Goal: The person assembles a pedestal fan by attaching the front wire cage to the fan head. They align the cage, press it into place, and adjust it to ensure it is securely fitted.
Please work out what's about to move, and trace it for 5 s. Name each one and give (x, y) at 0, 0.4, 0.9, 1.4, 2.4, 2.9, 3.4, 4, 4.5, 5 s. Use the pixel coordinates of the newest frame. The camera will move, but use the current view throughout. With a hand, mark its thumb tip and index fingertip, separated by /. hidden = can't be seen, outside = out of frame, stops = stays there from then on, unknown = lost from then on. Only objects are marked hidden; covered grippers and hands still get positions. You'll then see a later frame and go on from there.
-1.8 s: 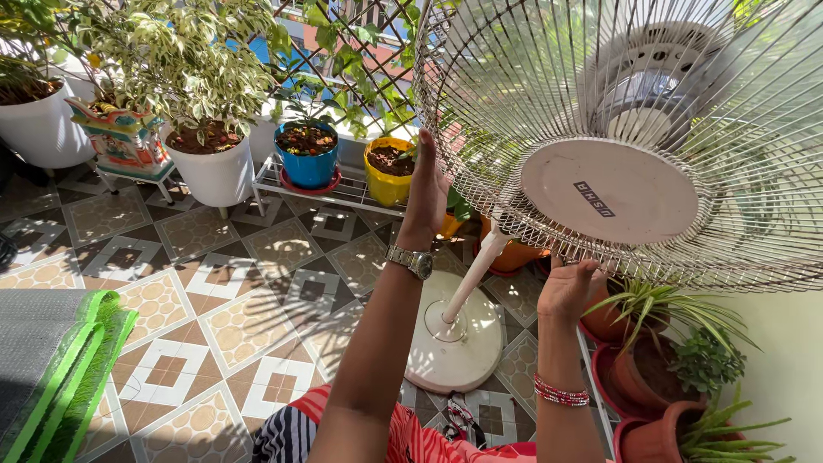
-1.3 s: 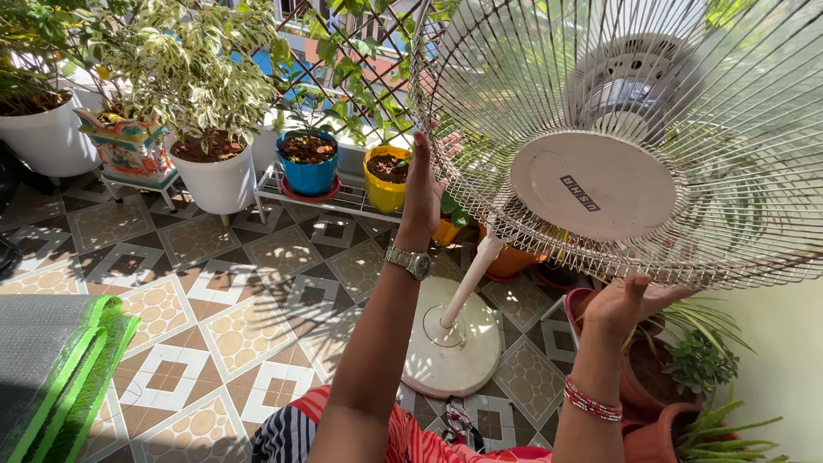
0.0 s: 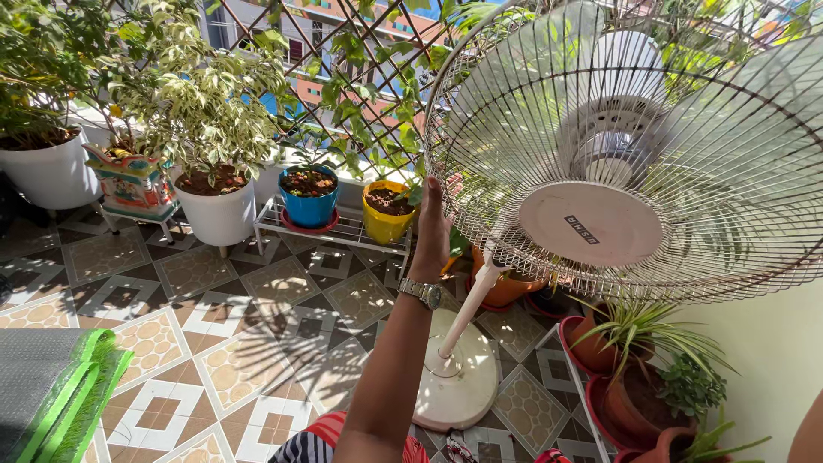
front wire fan cage with pink hub: (597, 190) (597, 192) (600, 195) (601, 194) (603, 201) (596, 199) (604, 200) (600, 202) (610, 204) (619, 202)
left hand: (431, 189)/(426, 177) (426, 189)/(424, 179) (427, 193)/(421, 184) (415, 138)/(426, 132) (411, 138)/(441, 131) (409, 94)/(418, 81) (422, 89)/(446, 93) (420, 88)/(421, 75) (459, 47)/(476, 57) (470, 42)/(465, 78)
right hand: (738, 116)/(792, 62) (772, 84)/outside (798, 84)/outside (804, 80)/outside (775, 94)/(808, 13) (787, 101)/outside (777, 104)/outside outside/(821, 56) outside outside

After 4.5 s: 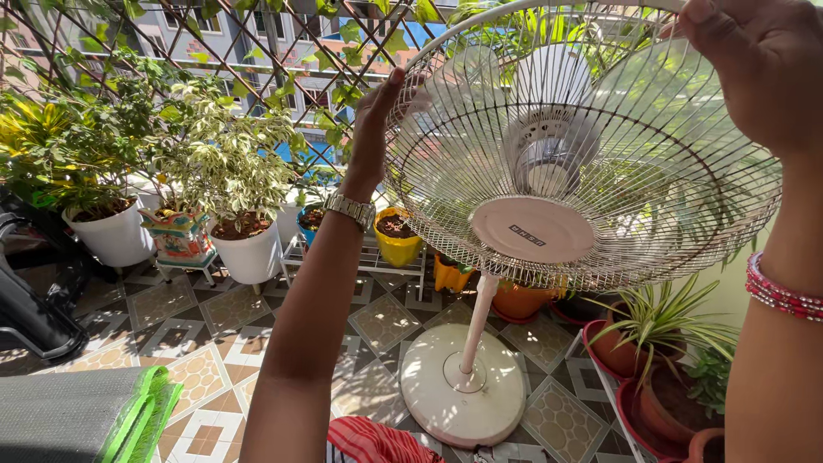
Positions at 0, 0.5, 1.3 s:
left hand: (392, 79)/(416, 84) (400, 74)/(410, 103) outside/(625, 5)
right hand: (699, 8)/(681, 32) (708, 0)/(688, 11) (710, 3)/(667, 15)

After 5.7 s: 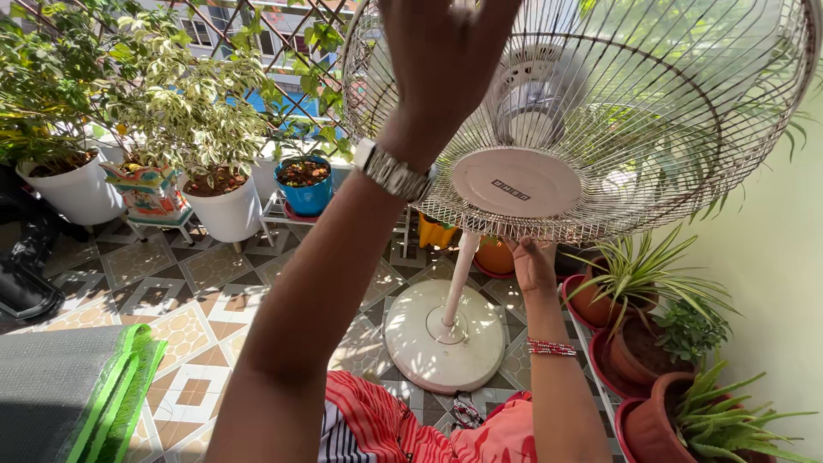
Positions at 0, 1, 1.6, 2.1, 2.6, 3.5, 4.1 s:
front wire fan cage with pink hub: (522, 150) (547, 158) (552, 160) (549, 158) (536, 150) (535, 154) (539, 161)
right hand: (521, 239)/(535, 213) (528, 245)/(544, 209) (529, 244)/(544, 208) (582, 252)/(603, 215) (593, 226)/(673, 217) (616, 241)/(626, 198) (618, 243)/(619, 199)

